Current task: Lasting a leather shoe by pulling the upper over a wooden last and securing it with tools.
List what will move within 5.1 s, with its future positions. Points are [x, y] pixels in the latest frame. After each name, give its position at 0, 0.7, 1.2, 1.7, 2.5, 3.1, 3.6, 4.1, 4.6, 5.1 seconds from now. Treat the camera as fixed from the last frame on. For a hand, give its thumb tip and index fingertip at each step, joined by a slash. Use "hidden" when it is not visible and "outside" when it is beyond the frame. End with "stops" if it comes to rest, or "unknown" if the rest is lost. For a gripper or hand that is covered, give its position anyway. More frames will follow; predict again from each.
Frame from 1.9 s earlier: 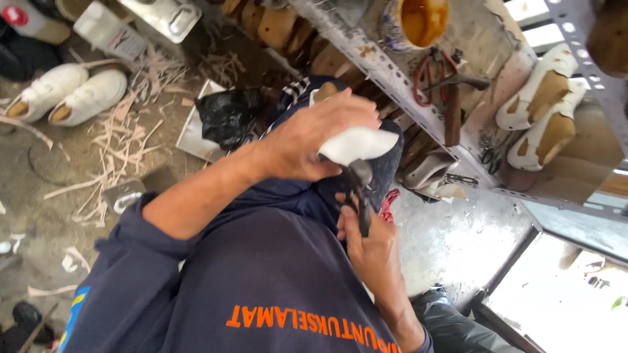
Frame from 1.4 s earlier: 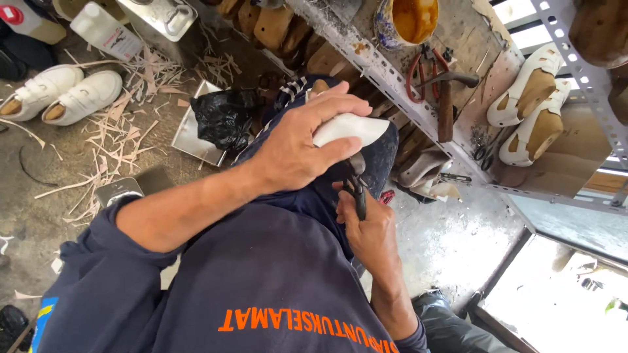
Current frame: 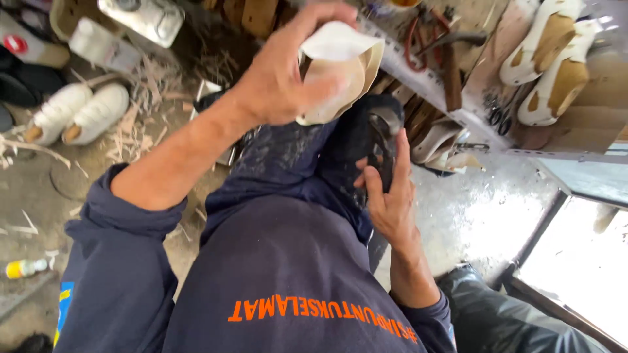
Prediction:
white leather shoe on wooden last: [336, 71] [346, 112] [357, 122] [355, 131] [355, 104] [356, 104] [356, 112] [364, 112] [358, 114] [329, 103]
dark metal lasting pincers: [383, 147] [383, 155] [348, 188] [352, 191] [347, 148] [347, 144] [342, 163] [342, 159] [345, 142] [355, 189]
left hand: [340, 80]/[351, 20] [313, 124]/[306, 92] [323, 149]/[327, 124] [320, 157]/[327, 138] [323, 119]/[325, 95] [323, 116]/[325, 93] [321, 135]/[326, 105] [343, 117]/[335, 98] [322, 121]/[329, 98] [397, 131]/[432, 92]
right hand: [372, 168]/[403, 131] [369, 172]/[359, 172] [347, 202]/[338, 191] [349, 210]/[339, 213] [343, 159]/[342, 150] [342, 153]/[343, 144] [340, 175]/[337, 170] [339, 178]/[334, 164] [346, 163]/[355, 141] [348, 199]/[350, 181]

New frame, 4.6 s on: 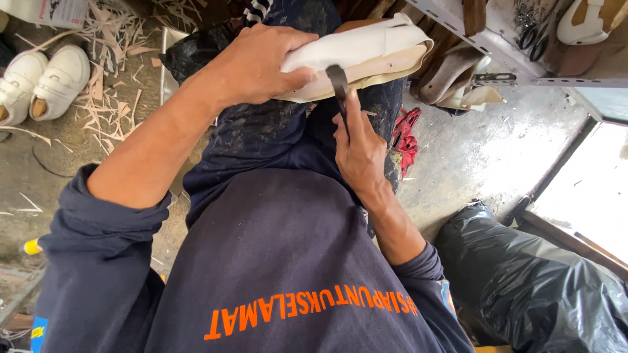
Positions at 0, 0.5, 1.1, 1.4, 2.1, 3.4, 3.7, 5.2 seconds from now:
white leather shoe on wooden last: [355, 57] [316, 46] [329, 84] [329, 98] [345, 63] [348, 63] [350, 60] [322, 72]
dark metal lasting pincers: [341, 96] [358, 150] [388, 148] [385, 157] [401, 112] [404, 100] [405, 96] [392, 129]
left hand: [310, 72]/[317, 38] [407, 75]/[455, 14] [361, 114]/[376, 69] [372, 97]/[383, 81] [379, 92]/[389, 55] [384, 77]/[396, 36] [385, 75]/[393, 50] [380, 79]/[345, 66]
right hand: [344, 122]/[353, 95] [350, 163]/[351, 142] [384, 161]/[392, 141] [381, 175]/[387, 162] [396, 136]/[396, 140] [401, 115]/[395, 116] [402, 118]/[395, 118] [384, 148]/[394, 125]

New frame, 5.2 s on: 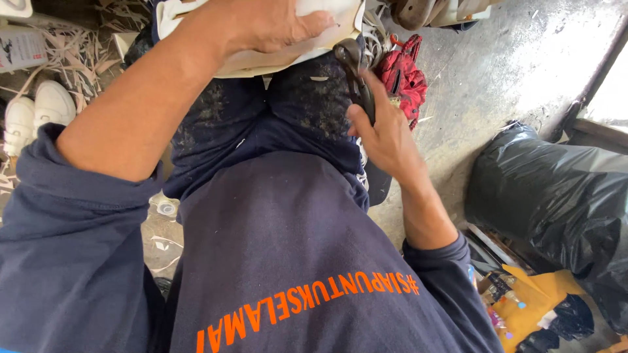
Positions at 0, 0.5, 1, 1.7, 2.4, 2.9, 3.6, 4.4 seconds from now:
white leather shoe on wooden last: [263, 34] [280, 23] [301, 76] [231, 87] [257, 47] [253, 45] [268, 52] [265, 36]
dark metal lasting pincers: [356, 80] [346, 47] [406, 81] [398, 116] [365, 83] [366, 81] [366, 87] [343, 102]
left hand: [331, 20]/[290, 16] [317, 41]/outside [329, 127]/[322, 68] [166, 138]/[128, 47] [211, 22]/outside [210, 16]/outside [221, 25]/[292, 5] [250, 63]/[226, 58]
right hand: [351, 106]/[359, 74] [348, 78]/[363, 38] [385, 77]/[379, 77] [369, 138]/[363, 142] [351, 84]/[344, 89] [349, 84]/[343, 88] [352, 86]/[344, 86] [331, 95]/[324, 95]

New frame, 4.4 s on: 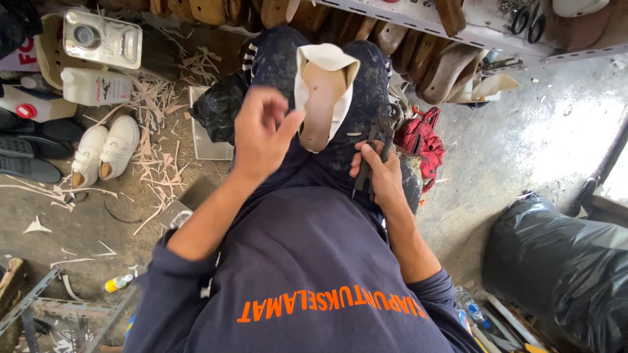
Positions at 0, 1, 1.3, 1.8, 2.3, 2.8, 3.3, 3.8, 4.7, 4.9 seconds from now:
white leather shoe on wooden last: [324, 96] [314, 100] [323, 97] [328, 98] [322, 121] [313, 102] [315, 110] [314, 99] [311, 104] [311, 104]
dark metal lasting pincers: [373, 152] [398, 146] [392, 122] [412, 121] [401, 159] [393, 129] [386, 142] [384, 124] [387, 134] [387, 131]
left hand: [309, 114]/[292, 109] [366, 108]/[346, 74] [367, 94]/[353, 77] [375, 99]/[361, 79] [377, 140]/[374, 106] [360, 115]/[369, 78] [358, 121]/[370, 82] [360, 109]/[367, 70] [357, 117]/[367, 74] [355, 117]/[367, 75]
right hand: [364, 146]/[357, 145] [391, 157]/[381, 149] [402, 140]/[368, 130] [416, 137]/[399, 146] [405, 176]/[407, 151] [389, 142]/[381, 136] [386, 162]/[394, 149] [382, 136]/[386, 124] [387, 152]/[396, 148] [387, 149]/[394, 149]

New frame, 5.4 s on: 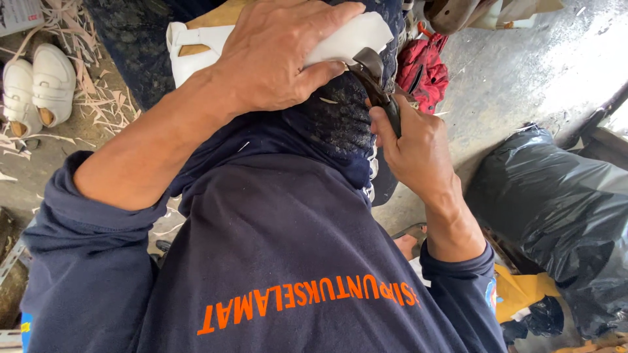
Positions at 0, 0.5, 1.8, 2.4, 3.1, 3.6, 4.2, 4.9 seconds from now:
white leather shoe on wooden last: [277, 43] [280, 43] [265, 54] [280, 62] [274, 66] [273, 65] [271, 63] [280, 71]
dark metal lasting pincers: [379, 88] [374, 87] [385, 107] [368, 115] [373, 107] [373, 127] [388, 86] [381, 109]
left hand: [345, 65]/[359, 5] [341, 64]/[365, 4] [343, 53]/[313, 38] [328, 84]/[334, 32] [330, 80]/[332, 30] unknown
right hand: [376, 109]/[373, 105] [367, 100]/[364, 90] [373, 122]/[405, 90] [372, 122]/[382, 114] [412, 118]/[411, 111] [385, 132]/[390, 109] [405, 99]/[417, 72] [397, 132]/[416, 119]

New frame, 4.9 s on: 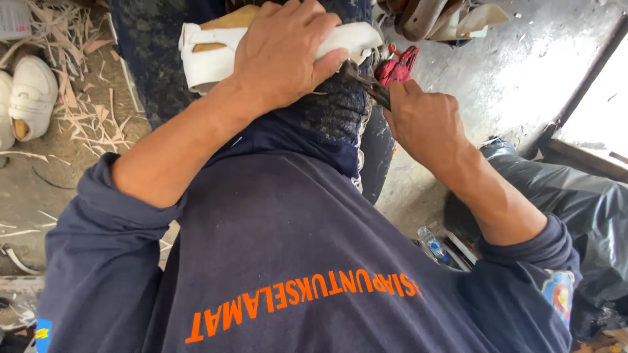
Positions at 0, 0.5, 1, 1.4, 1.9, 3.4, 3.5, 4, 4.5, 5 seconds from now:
white leather shoe on wooden last: [279, 47] [281, 49] [283, 50] [277, 60] [265, 53] [276, 45] stops
dark metal lasting pincers: [371, 86] [370, 102] [368, 97] [328, 172] [329, 160] stops
cobbler's hammer with wooden handle: hidden hidden hidden hidden hidden [378, 62] [405, 71] [396, 65] [426, 61] [412, 96]
left hand: [346, 60]/[333, 32] [342, 56]/[337, 22] [345, 69]/[342, 32] [356, 61]/[335, 35] [342, 42]/[318, 20] [332, 53]/[334, 5] [332, 53]/[330, 3] [331, 53]/[331, 4] [333, 56]/[337, 8] [347, 58]/[307, 24]
right hand: [385, 115]/[401, 100] [377, 118]/[380, 97] [372, 113]/[383, 108] [334, 186]/[332, 163] outside [358, 62]/[371, 58] [381, 72]/[389, 63] [372, 69]/[374, 62] [400, 69]/[394, 67] [386, 100]/[403, 83]

